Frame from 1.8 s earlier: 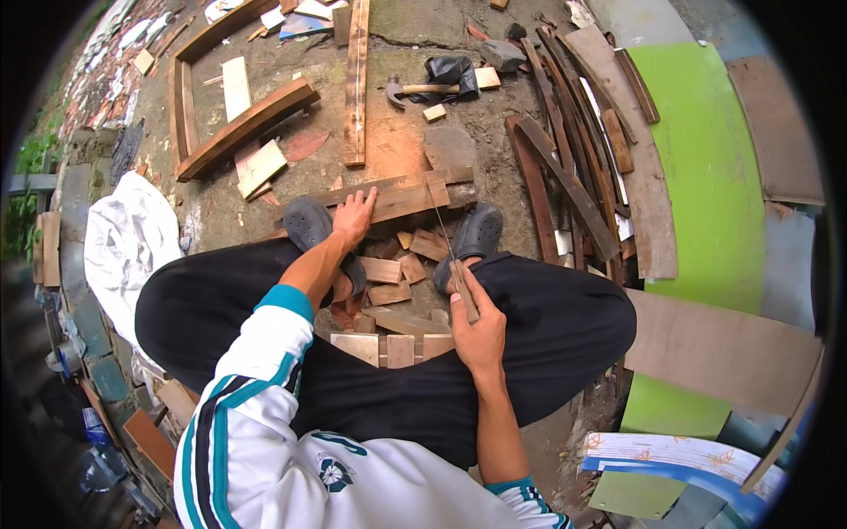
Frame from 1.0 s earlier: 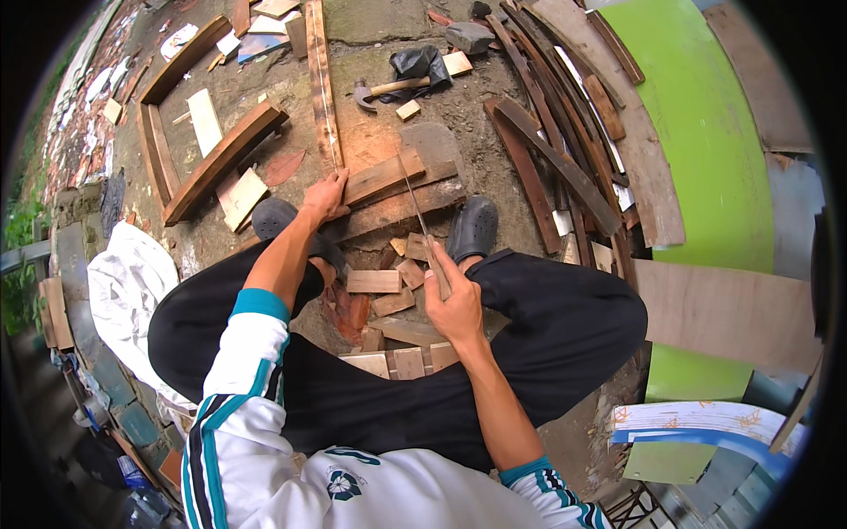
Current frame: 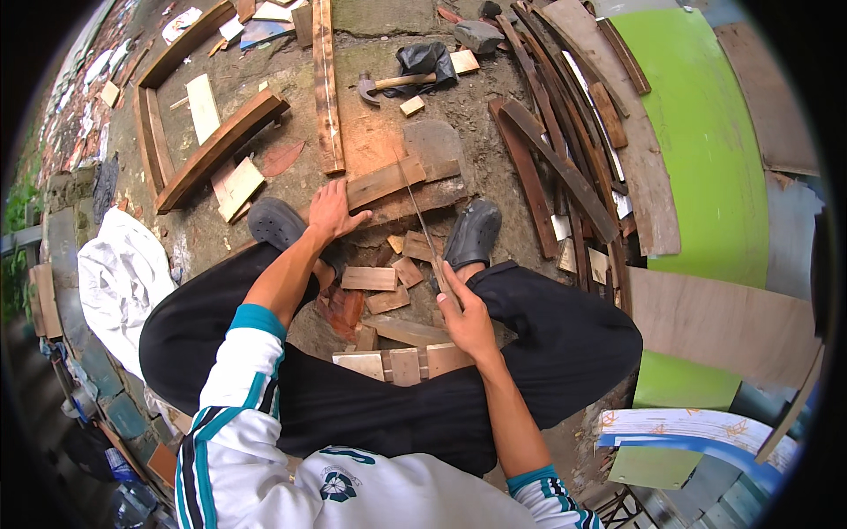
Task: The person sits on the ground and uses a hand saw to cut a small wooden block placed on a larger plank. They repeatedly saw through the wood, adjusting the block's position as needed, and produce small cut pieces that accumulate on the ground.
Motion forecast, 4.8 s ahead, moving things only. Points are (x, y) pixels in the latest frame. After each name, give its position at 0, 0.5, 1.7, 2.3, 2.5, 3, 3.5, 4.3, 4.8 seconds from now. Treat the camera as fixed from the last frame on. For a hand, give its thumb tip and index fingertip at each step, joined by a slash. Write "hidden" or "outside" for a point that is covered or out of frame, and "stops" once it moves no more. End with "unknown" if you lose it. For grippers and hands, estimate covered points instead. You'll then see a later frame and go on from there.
hand saw with wooden handle: (427, 238) (422, 223) (425, 221) (417, 190) (415, 212) (425, 231) (429, 238) (423, 233) (422, 227)
left hand: (367, 210)/(342, 179) (386, 169)/(374, 171) (383, 161)/(376, 180) (385, 161)/(373, 184) (377, 162)/(365, 186) (375, 160)/(361, 183) stops
right hand: (444, 293)/(446, 265) (440, 272)/(441, 255) (434, 273)/(441, 246) (433, 235)/(436, 210) (433, 276)/(435, 249) (450, 292)/(449, 266) (455, 301)/(455, 276) (445, 292)/(447, 266) (451, 291)/(451, 266)

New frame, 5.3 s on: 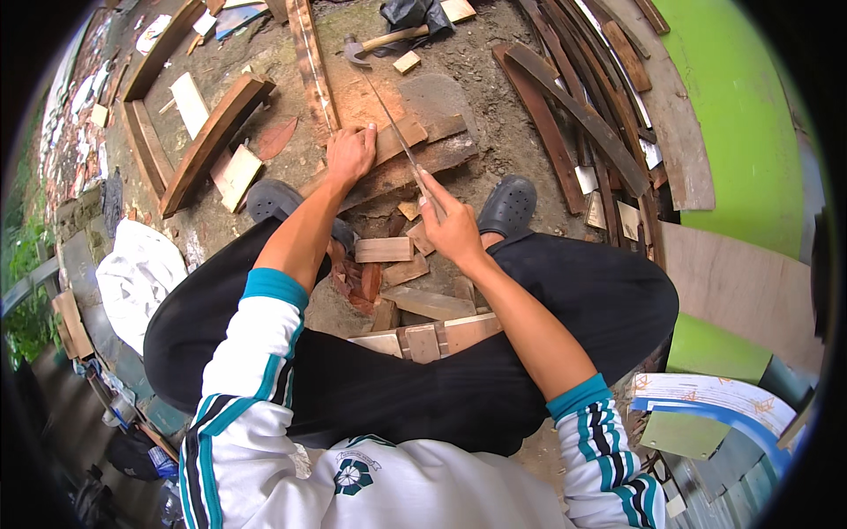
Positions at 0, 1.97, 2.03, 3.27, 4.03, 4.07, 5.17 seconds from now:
hand saw with wooden handle: (406, 149) (429, 164) (430, 163) (410, 166) (409, 162) (409, 159) (398, 148)
long brown wooden plank: (322, 180) (314, 199) (314, 199) (307, 199) (314, 195) (314, 193) (310, 183)
small pale rectangular wood block: (384, 250) (393, 219) (393, 218) (367, 175) stops
left hand: (373, 127)/(364, 130) (401, 241)/(378, 215) (403, 239)/(378, 214) (327, 209)/(306, 179) (331, 206)/(307, 172) (334, 207)/(305, 171) (382, 154)/(350, 127)
right hand: (424, 202)/(423, 172) (432, 190)/(443, 172) (433, 189)/(443, 171) (411, 197)/(423, 180) (409, 184)/(421, 167) (408, 185)/(420, 166) (410, 186)/(422, 154)

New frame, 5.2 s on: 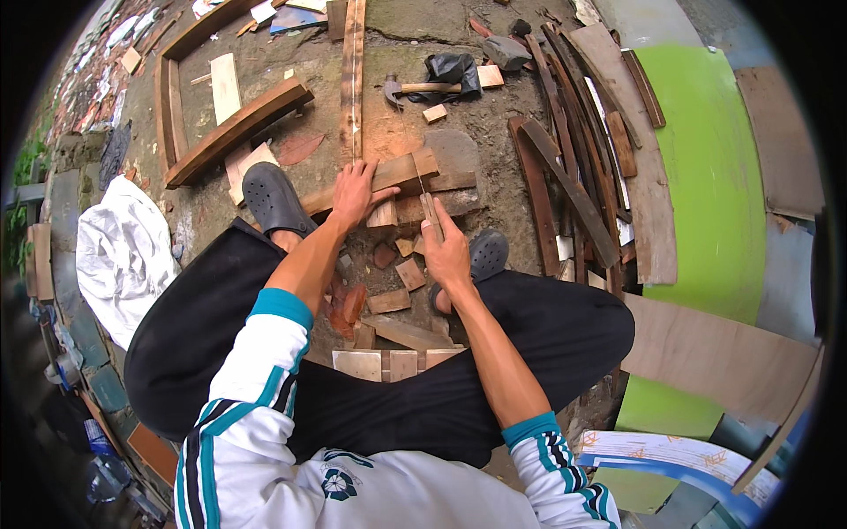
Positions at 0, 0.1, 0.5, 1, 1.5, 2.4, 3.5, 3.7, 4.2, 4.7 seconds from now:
hand saw with wooden handle: (422, 188) (425, 191) (441, 232) (419, 175) (424, 183) (421, 199) (429, 231) (415, 181) stops
long brown wooden plank: (328, 198) (332, 200) (334, 199) (329, 181) (333, 189) (329, 203) (330, 204) (331, 203) (341, 196) (339, 194)
left hand: (398, 190)/(375, 159) (402, 195)/(378, 164) (401, 195)/(375, 167) (388, 174)/(365, 154) (395, 183)/(373, 159) (398, 198)/(375, 161) (402, 166)/(395, 169) (397, 165)/(389, 169) (394, 160)/(387, 169) (390, 159)/(383, 166)
right hand: (426, 223)/(440, 199) (428, 229)/(441, 206) (446, 272)/(456, 246) (423, 226)/(431, 204) (422, 233)/(432, 209) (424, 255)/(433, 228) (440, 281)/(447, 267) (428, 237)/(433, 227) stops

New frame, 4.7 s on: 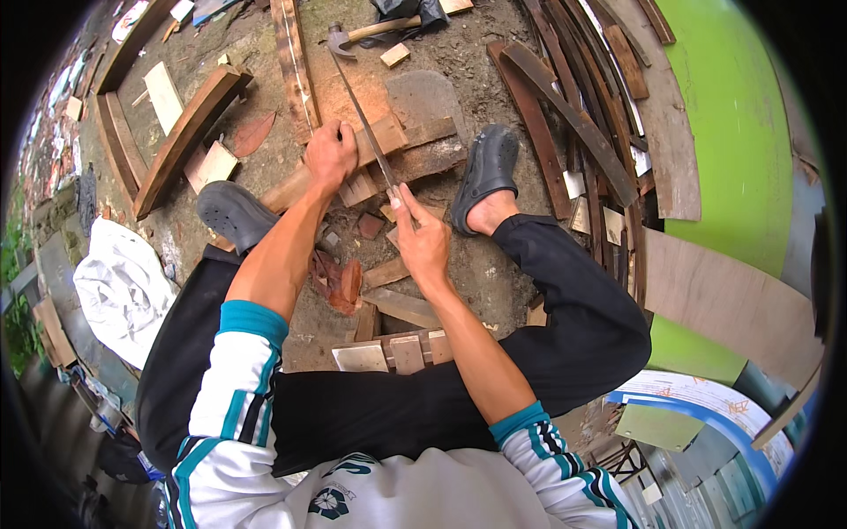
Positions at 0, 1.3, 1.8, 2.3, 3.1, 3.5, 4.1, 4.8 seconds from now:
hand saw with wooden handle: (377, 151) (394, 174) (396, 192) (395, 188) (380, 147) (376, 144) (402, 210) (399, 202)
left hand: (347, 124)/(343, 133) (329, 152)/(311, 174) (327, 156)/(308, 175) (325, 157)/(306, 173) (327, 156)/(309, 174) (326, 155)/(309, 171) stops
right hand: (400, 205)/(410, 189) (411, 218)/(420, 204) (417, 244)/(427, 231) (413, 238)/(423, 225) (401, 206)/(412, 197) (400, 204)/(412, 192) (417, 254)/(428, 235) (417, 247)/(426, 233)

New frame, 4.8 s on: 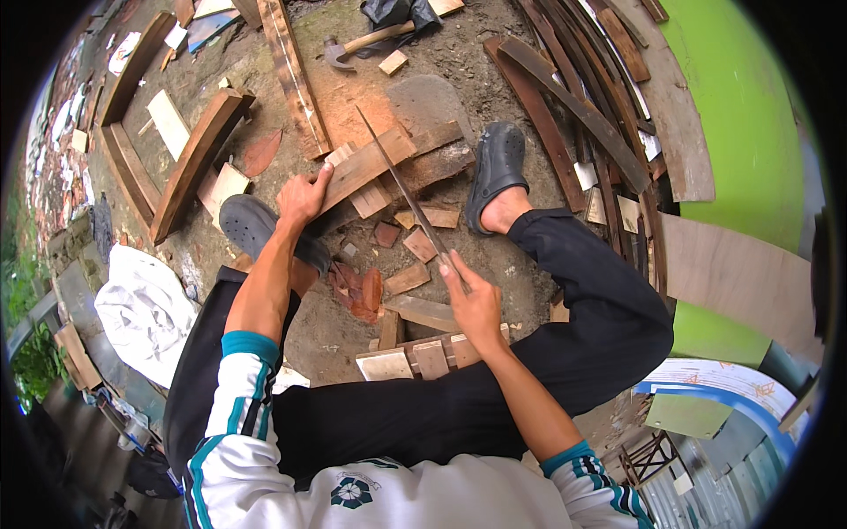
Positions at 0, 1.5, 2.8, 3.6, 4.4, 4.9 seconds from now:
hand saw with wooden handle: (414, 209) (422, 221) (404, 190) (396, 171) (389, 161) (381, 150)
right hand: (436, 253)/(444, 239) (445, 264)/(451, 245) (429, 236)/(437, 223) (424, 218)/(431, 205) (419, 210)/(430, 198) (405, 202)/(414, 192)

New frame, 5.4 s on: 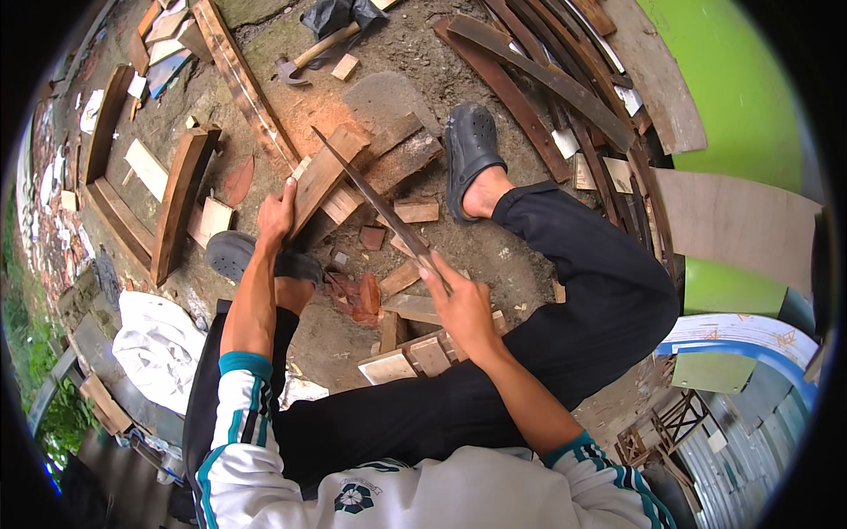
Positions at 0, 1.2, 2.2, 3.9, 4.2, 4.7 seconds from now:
hand saw with wooden handle: (389, 216) (396, 217) (350, 164) (380, 197) (343, 163) (355, 175)
right hand: (411, 254)/(421, 234) (429, 262)/(438, 245) (386, 214)/(400, 200) (411, 235)/(426, 219) (384, 206)/(399, 196) (405, 227)/(419, 214)

